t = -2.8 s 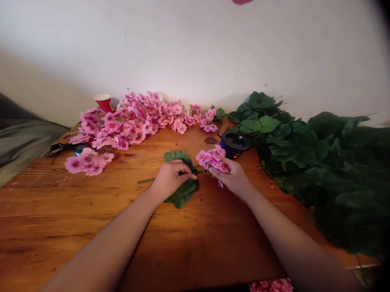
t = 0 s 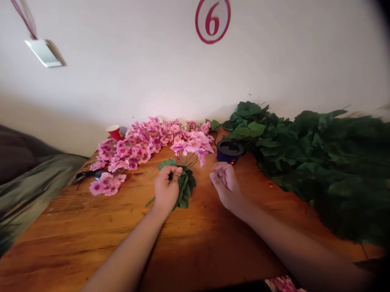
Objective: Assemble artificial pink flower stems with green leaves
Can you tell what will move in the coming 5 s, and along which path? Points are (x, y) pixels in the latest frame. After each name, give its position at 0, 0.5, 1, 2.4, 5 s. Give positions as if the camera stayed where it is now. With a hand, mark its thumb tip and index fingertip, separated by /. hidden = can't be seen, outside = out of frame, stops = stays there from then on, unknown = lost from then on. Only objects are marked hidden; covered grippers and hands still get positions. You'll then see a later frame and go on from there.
leafy stem with pink flowers: (182, 170) (185, 179) (197, 176) (195, 188) hidden
left hand: (180, 169)/(180, 174) (186, 172)/(187, 174) (184, 177)/(186, 176) (196, 189)/(194, 193) unknown
right hand: (213, 175)/(214, 170) (212, 172)/(209, 179) (208, 170)/(209, 174) (197, 185)/(200, 190) unknown

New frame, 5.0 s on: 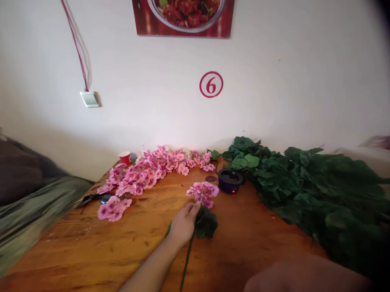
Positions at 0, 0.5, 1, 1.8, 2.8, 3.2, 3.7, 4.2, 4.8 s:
leafy stem with pink flowers: hidden (200, 213) (199, 216) (197, 220) (197, 231) stops
pink flower cluster: hidden hidden hidden hidden (190, 192) (197, 197) (206, 211) (204, 221) (193, 220)

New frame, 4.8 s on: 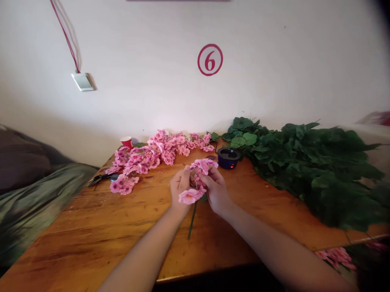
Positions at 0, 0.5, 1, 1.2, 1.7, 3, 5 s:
pink flower cluster: (195, 184) (201, 182) (203, 186) (200, 185) (198, 180) (203, 184) (200, 184)
left hand: (189, 168)/(191, 183) (192, 172)/(199, 169) (191, 176)/(202, 173) (190, 173)/(200, 167) (193, 168)/(203, 169) (193, 173)/(203, 173) (204, 181)/(203, 186)
right hand: (199, 173)/(202, 171) (216, 169)/(206, 168) (206, 178)/(201, 173) (197, 178)/(197, 173) (197, 175)/(199, 173) (211, 173)/(209, 176) (202, 176)/(197, 181)

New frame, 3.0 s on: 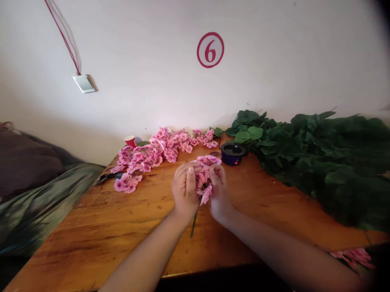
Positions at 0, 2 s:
left hand: (192, 170)/(203, 170) (204, 178)/(204, 183)
right hand: (212, 170)/(210, 173) (203, 173)/(198, 178)

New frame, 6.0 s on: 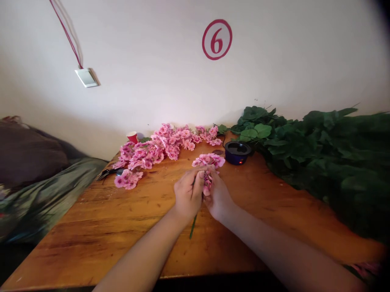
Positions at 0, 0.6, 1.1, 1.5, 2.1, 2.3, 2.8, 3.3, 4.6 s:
leafy stem with pink flowers: (207, 164) (207, 164) (207, 164) (207, 184) stops
pink flower cluster: (206, 180) (205, 179) (211, 169) (228, 160) (228, 159) (230, 159) (243, 131) (244, 136) (240, 142)
left hand: (202, 173)/(208, 169) (199, 168)/(206, 174) (181, 156)/(190, 161) (208, 177)/(207, 180) (213, 182)/(206, 183) (213, 177)/(207, 187) (208, 180)/(205, 180) (207, 179)/(205, 180) (209, 181)/(208, 182)
right hand: (207, 163)/(202, 174) (208, 163)/(201, 177) (226, 152)/(215, 162) (243, 144)/(229, 153) (240, 143)/(229, 153) (241, 141)/(232, 151) (237, 113)/(241, 121) (241, 126)/(243, 136) (235, 134)/(238, 140)

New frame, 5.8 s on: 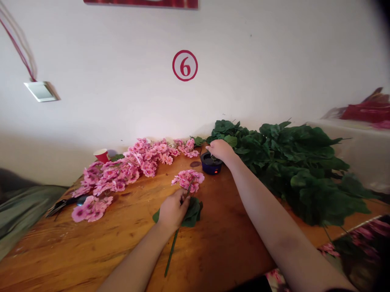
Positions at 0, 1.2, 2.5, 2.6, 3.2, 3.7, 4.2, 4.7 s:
leafy stem with pink flowers: (184, 200) (185, 200) (171, 204) stops
pink flower cluster: (213, 153) (213, 153) (213, 147) (212, 147) (208, 155) (206, 155) (190, 163) (188, 167)
left hand: (188, 198)/(187, 199) (188, 198)/(188, 200) (172, 191)/(176, 188) (172, 193)/(175, 195) (180, 190)/(180, 190) (181, 192)/(184, 189) (179, 188)/(179, 195) (179, 189)/(180, 195)
right hand: (207, 147)/(211, 151) (207, 146)/(212, 151) (209, 137)/(213, 145) (210, 137)/(214, 145) (202, 146)/(207, 152) (201, 145)/(206, 153) (180, 155)/(187, 163) (177, 160)/(186, 167)

